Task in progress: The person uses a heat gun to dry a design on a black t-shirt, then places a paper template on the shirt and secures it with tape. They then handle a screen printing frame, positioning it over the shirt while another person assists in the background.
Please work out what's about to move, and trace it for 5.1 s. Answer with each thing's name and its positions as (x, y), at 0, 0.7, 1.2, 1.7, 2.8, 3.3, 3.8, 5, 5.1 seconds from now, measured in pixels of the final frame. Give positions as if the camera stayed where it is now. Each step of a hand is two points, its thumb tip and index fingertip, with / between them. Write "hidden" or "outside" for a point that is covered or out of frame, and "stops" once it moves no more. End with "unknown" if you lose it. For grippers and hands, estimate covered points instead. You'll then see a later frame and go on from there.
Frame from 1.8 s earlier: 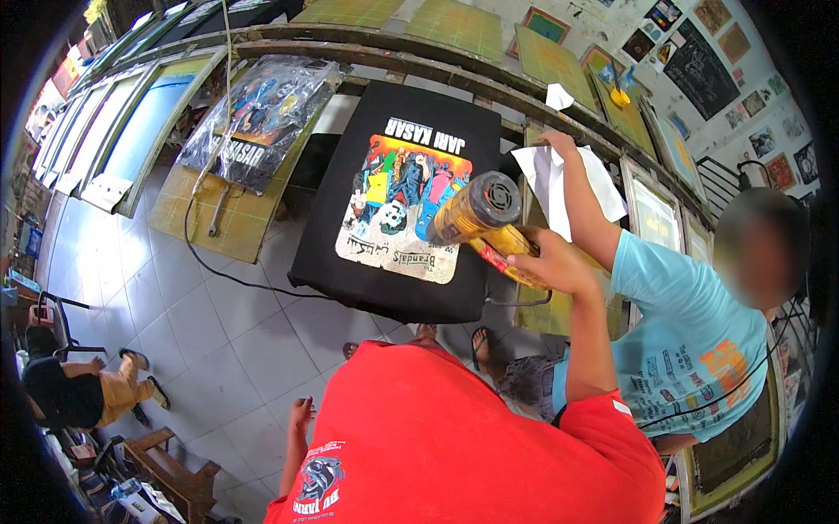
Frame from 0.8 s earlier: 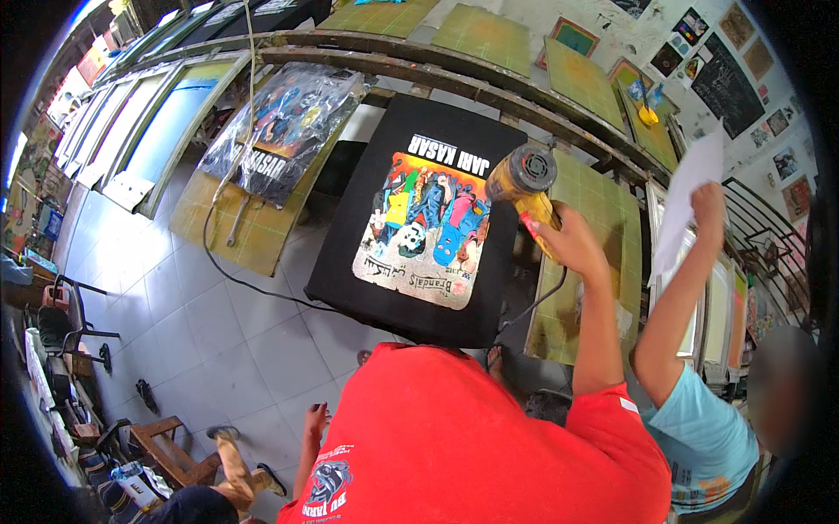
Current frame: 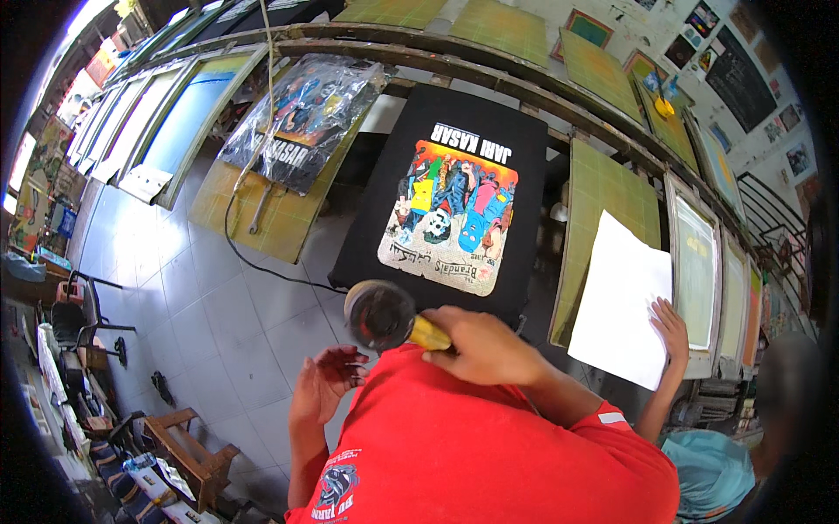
yellow heat gun: (393, 321) (361, 398) (358, 414) (271, 387) (185, 267) (190, 182) (208, 169) (205, 178) (207, 178)
left hand: (304, 353)/(348, 350) (307, 394)/(351, 386) (308, 416)/(343, 404) (244, 379)/(275, 376) (181, 289)/(190, 253) (185, 185)/(198, 170) (204, 184)/(218, 164) (212, 193)/(215, 165) (214, 192)/(216, 166)
right hand: (431, 357)/(426, 321) (414, 418)/(397, 386) (407, 440)/(400, 407) (308, 432)/(321, 402) (229, 280)/(230, 268) (214, 211)/(226, 195) (220, 206)/(232, 196) (221, 230)/(234, 210) (225, 237)/(238, 218)

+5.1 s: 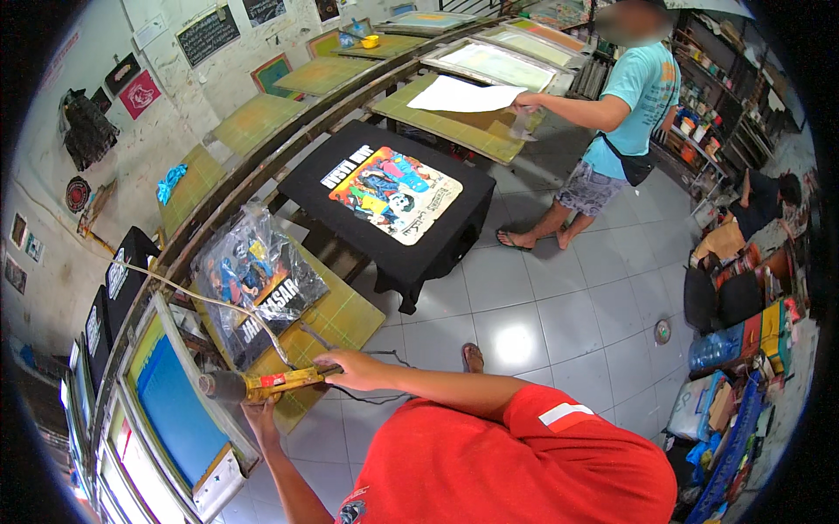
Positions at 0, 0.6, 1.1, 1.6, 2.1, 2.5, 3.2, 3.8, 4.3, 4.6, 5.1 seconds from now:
left hand: (271, 398)/(247, 384) (273, 403)/(245, 398) (272, 418)/(255, 420) (305, 468)/(311, 474) (388, 422)/(387, 423) (454, 391)/(450, 394) (590, 324)/(581, 322) (620, 299)/(612, 297) (599, 310)/(597, 308) (600, 308)/(594, 304) (598, 306)/(595, 301)
right hand: (329, 381)/(317, 360) (477, 315)/(474, 310) (532, 282)/(528, 281) (551, 333)/(558, 330) (546, 427)/(552, 424) (594, 438)/(596, 439) (641, 376)/(639, 380) (660, 348)/(661, 351) (668, 353)/(674, 356) stops

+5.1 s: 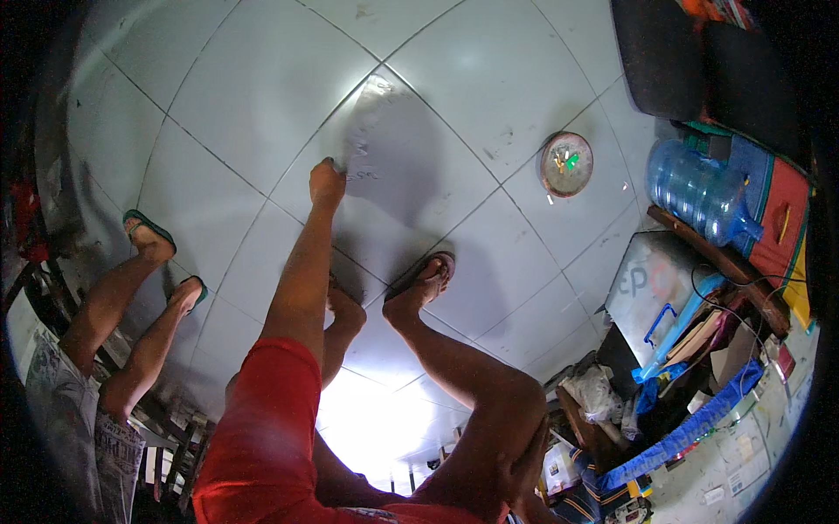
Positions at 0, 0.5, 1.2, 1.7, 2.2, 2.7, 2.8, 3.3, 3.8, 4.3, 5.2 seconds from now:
clear plastic sheet: (366, 134) (296, 304) outside outside outside outside outside outside outside outside outside
left hand: (343, 173)/(332, 165) (327, 315)/(330, 303) outside/(373, 520) (418, 522)/(419, 519) (410, 515)/(412, 512) (376, 520)/(378, 516) (370, 519)/(372, 515) (349, 522)/(352, 519) (341, 523)/(343, 522) (338, 514)/(340, 514) outside
right hand: (493, 454)/(542, 419) (467, 479)/(508, 434) outside/(419, 522) outside outside outside outside outside outside outside outside

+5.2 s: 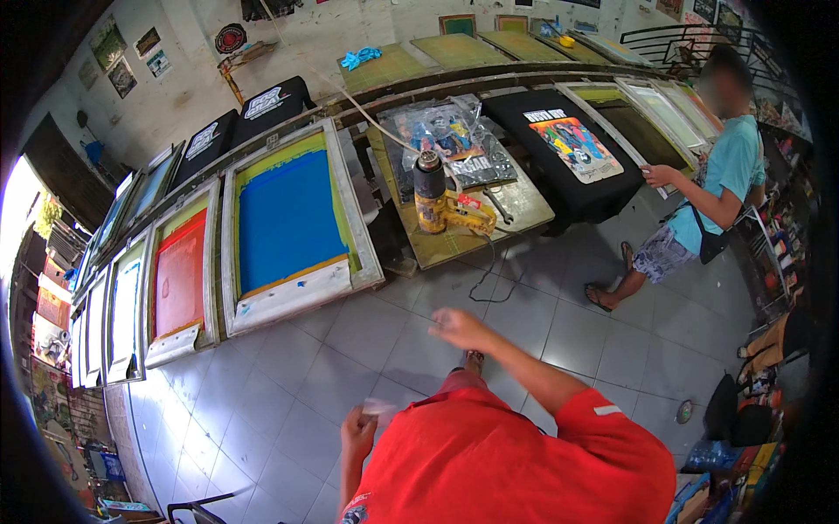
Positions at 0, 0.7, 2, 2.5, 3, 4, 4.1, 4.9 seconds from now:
clear plastic sheet: (380, 411) (531, 269) hidden hidden hidden hidden hidden hidden
left hand: (373, 419)/(369, 413) (516, 311)/(518, 298) (404, 404)/(400, 404) (372, 376)/(373, 376) (379, 399)/(377, 396) (437, 434)/(430, 431) (440, 433)/(432, 430) (432, 429)/(425, 427)
right hand: (433, 332)/(436, 319) (539, 259)/(534, 252) (561, 225)/(561, 222) (492, 425)/(499, 419) (509, 438)/(518, 430) (539, 476)/(545, 472) (539, 475)/(545, 470) (536, 484)/(542, 481)

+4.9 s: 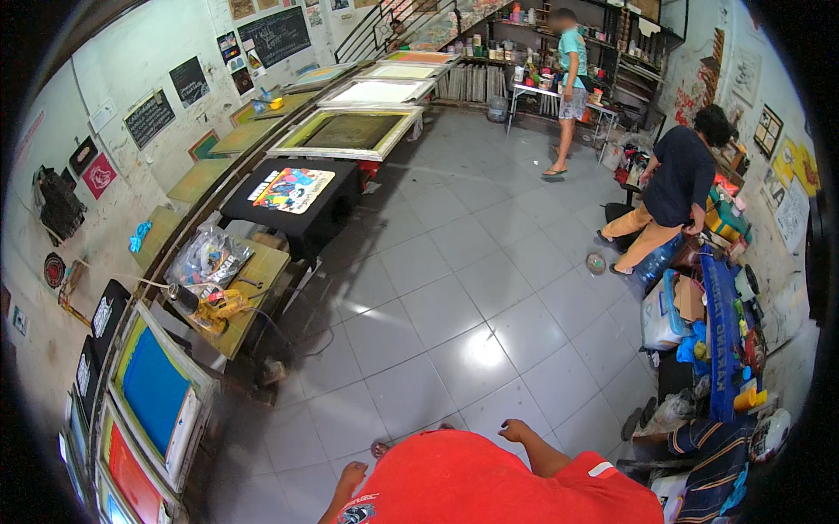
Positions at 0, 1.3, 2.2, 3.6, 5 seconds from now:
left hand: (368, 465)/(366, 467) (365, 469)/(363, 472) (341, 423)/(341, 427) (359, 413)/(359, 420) (357, 410)/(357, 416)
right hand: (496, 434)/(502, 427) (479, 415)/(485, 408) (451, 377)/(456, 371) (440, 329)/(443, 324) (439, 330)/(443, 325)

